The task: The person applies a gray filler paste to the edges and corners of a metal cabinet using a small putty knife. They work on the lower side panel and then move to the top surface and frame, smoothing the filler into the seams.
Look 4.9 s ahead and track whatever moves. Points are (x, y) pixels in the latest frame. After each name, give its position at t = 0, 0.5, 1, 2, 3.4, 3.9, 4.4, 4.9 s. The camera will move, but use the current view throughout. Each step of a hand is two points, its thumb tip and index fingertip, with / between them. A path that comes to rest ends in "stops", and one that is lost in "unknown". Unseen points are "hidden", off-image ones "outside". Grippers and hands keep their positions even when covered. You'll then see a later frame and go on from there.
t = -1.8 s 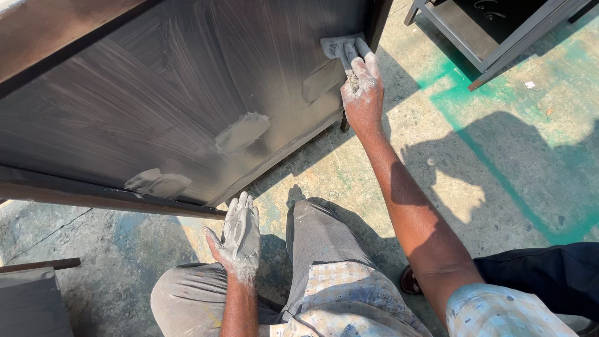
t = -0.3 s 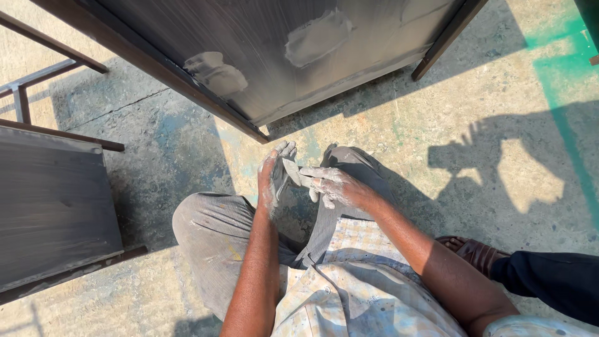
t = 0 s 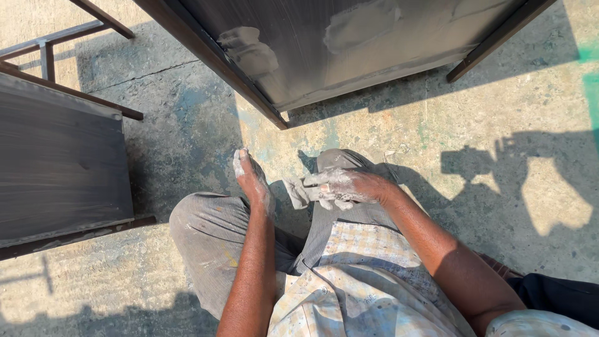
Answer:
small putty knife: (299, 193) (310, 112) (305, 113) (319, 118) (341, 109) (357, 103) (341, 103) (374, 86)
lump of gray filler paste: (280, 180) (252, 199) (255, 200) (254, 193) (266, 183) (266, 182) (268, 180) (284, 171)
left hand: (245, 156)/(250, 152) (233, 185)/(235, 176) (237, 185)/(239, 178) (237, 176)/(240, 168) (254, 167)/(261, 160) (254, 166)/(260, 160) (257, 165)/(262, 159) (274, 157)/(281, 151)
right hand: (327, 187)/(317, 178) (311, 136)/(302, 119) (307, 133)/(295, 119) (316, 140)/(313, 119) (341, 136)/(336, 115) (353, 125)/(352, 106) (338, 126)/(336, 108) (370, 103)/(374, 91)

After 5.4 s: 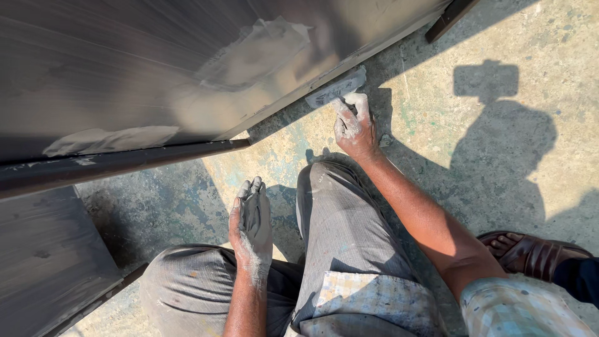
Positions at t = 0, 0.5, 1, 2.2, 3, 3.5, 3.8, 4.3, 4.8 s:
small putty knife: (338, 90) (357, 97) (369, 65) (395, 47) (399, 59) (338, 117) (263, 229) (288, 226) (421, 27)
lump of gray filler paste: (253, 215) (255, 222) (250, 216) (250, 211) (256, 207) (271, 205) (246, 207) (254, 201) (251, 207)
left hand: (236, 206)/(247, 187) (239, 203)/(252, 185) (233, 201)/(248, 184) (234, 198)/(251, 184) (240, 194)/(256, 180) (251, 186)/(274, 171) (210, 199)/(232, 161) (240, 182)/(239, 167) (230, 191)/(245, 171)
right hand: (342, 118)/(336, 105) (358, 122)/(355, 98) (372, 88)/(370, 69) (381, 68)/(393, 47) (402, 89)/(407, 64) (351, 137)/(339, 116) (305, 248)/(269, 229) (317, 231)/(298, 219) (393, 55)/(415, 41)

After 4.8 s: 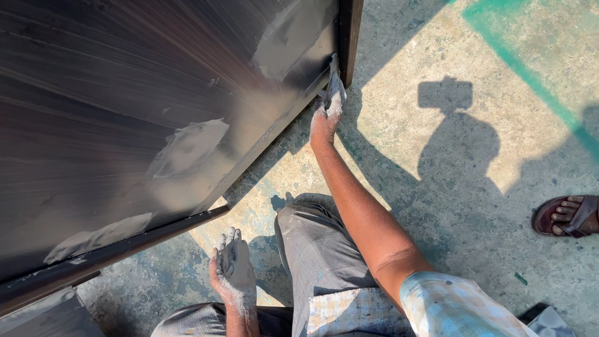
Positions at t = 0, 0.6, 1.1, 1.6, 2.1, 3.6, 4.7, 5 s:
small putty knife: (334, 80) (304, 149) (312, 107) (325, 90) (286, 202) (299, 192) (178, 321) (237, 298)
lump of gray filler paste: (235, 264) (248, 252) (241, 262) (237, 266) (233, 271) (245, 262) (185, 309) (196, 289)
left hand: (212, 254)/(223, 233) (227, 240)/(246, 221) (201, 260)/(231, 222) (199, 260)/(227, 229) (182, 277)/(220, 225) (223, 258)/(243, 218) (134, 330)/(172, 259) (149, 300)/(174, 247)
right hand: (321, 105)/(334, 90) (318, 165)/(307, 146) (319, 138)/(311, 112) (327, 112)/(330, 97) (309, 224)/(303, 211) (312, 203)/(305, 187) (229, 333)/(181, 331) (266, 296)/(242, 281)

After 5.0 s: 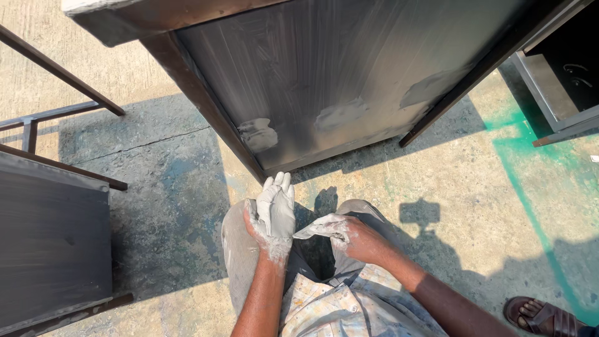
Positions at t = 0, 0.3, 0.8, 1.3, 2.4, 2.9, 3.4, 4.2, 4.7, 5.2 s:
small putty knife: (307, 231) (331, 191) (310, 190) (418, 103) outside outside outside (363, 206) (334, 220) (315, 234)
lump of gray filler paste: (278, 212) (314, 207) (296, 213) (234, 253) hidden hidden hidden (345, 220) (314, 214) (300, 229)
left hand: (249, 198)/(273, 176) (307, 190)/(321, 178) (265, 192)/(296, 171) (177, 244)/(222, 192) outside/(13, 308) unknown
right hand: (331, 238)/(317, 220) (352, 203)/(341, 194) (339, 219)/(332, 200) (415, 144)/(401, 131) outside outside outside (378, 228)/(369, 213) (357, 239)/(346, 221) (431, 304)/(454, 274)

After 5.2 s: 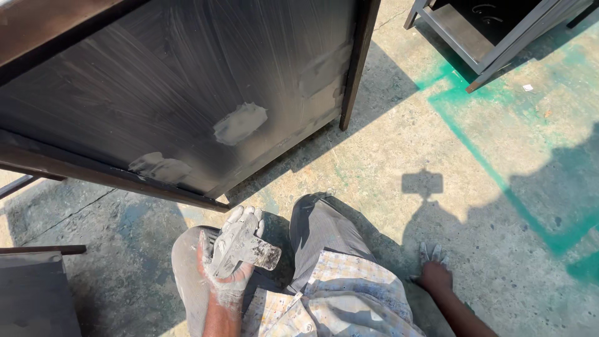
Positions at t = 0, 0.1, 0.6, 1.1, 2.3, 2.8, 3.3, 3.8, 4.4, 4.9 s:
small putty knife: (245, 248) (251, 241) (282, 167) (284, 161) hidden hidden hidden hidden hidden outside
lump of gray filler paste: (227, 248) (234, 243) (272, 166) (253, 150) hidden hidden hidden hidden hidden hidden
left hand: (198, 231)/(242, 206) (210, 224)/(247, 206) (278, 142)/(290, 157) (222, 111)/(295, 113) unknown
right hand: (407, 275)/(422, 240) (409, 287)/(427, 271) (412, 288)/(421, 258) (393, 86)/(401, 92) unknown

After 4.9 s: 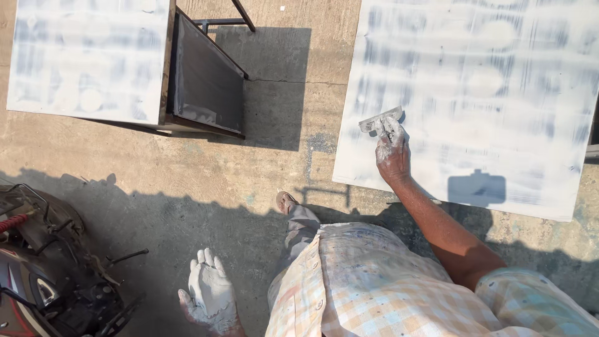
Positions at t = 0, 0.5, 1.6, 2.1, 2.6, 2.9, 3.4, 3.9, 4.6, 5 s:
small putty knife: (384, 123) (380, 124) (331, 192) (348, 196) (348, 211) (401, 229) (457, 259) (490, 285) outside (566, 16)
metal desk with white-coated top: (468, 98) (468, 98) (468, 98) (435, 80) (434, 86) (494, 83) (514, 88) (517, 108) outside outside
lump of gray filler paste: (211, 288) (198, 124) hidden hidden hidden hidden outside outside outside (594, 48)
left hand: (179, 296)/(197, 261) (191, 100)/(215, 103) (346, 14)/(336, 13) (384, 12)/(387, 10) (375, 19)/(389, 5) (418, 13)/(426, 8) outside/(526, 3) (588, 36)/outside outside outside
right hand: (381, 146)/(381, 133) (375, 144)/(377, 134) (331, 177)/(348, 198) (347, 185)/(358, 204) (348, 195)/(351, 213) (393, 220)/(400, 237) (443, 229)/(428, 253) (475, 252)/(459, 263) outside (541, 54)/(563, 50)

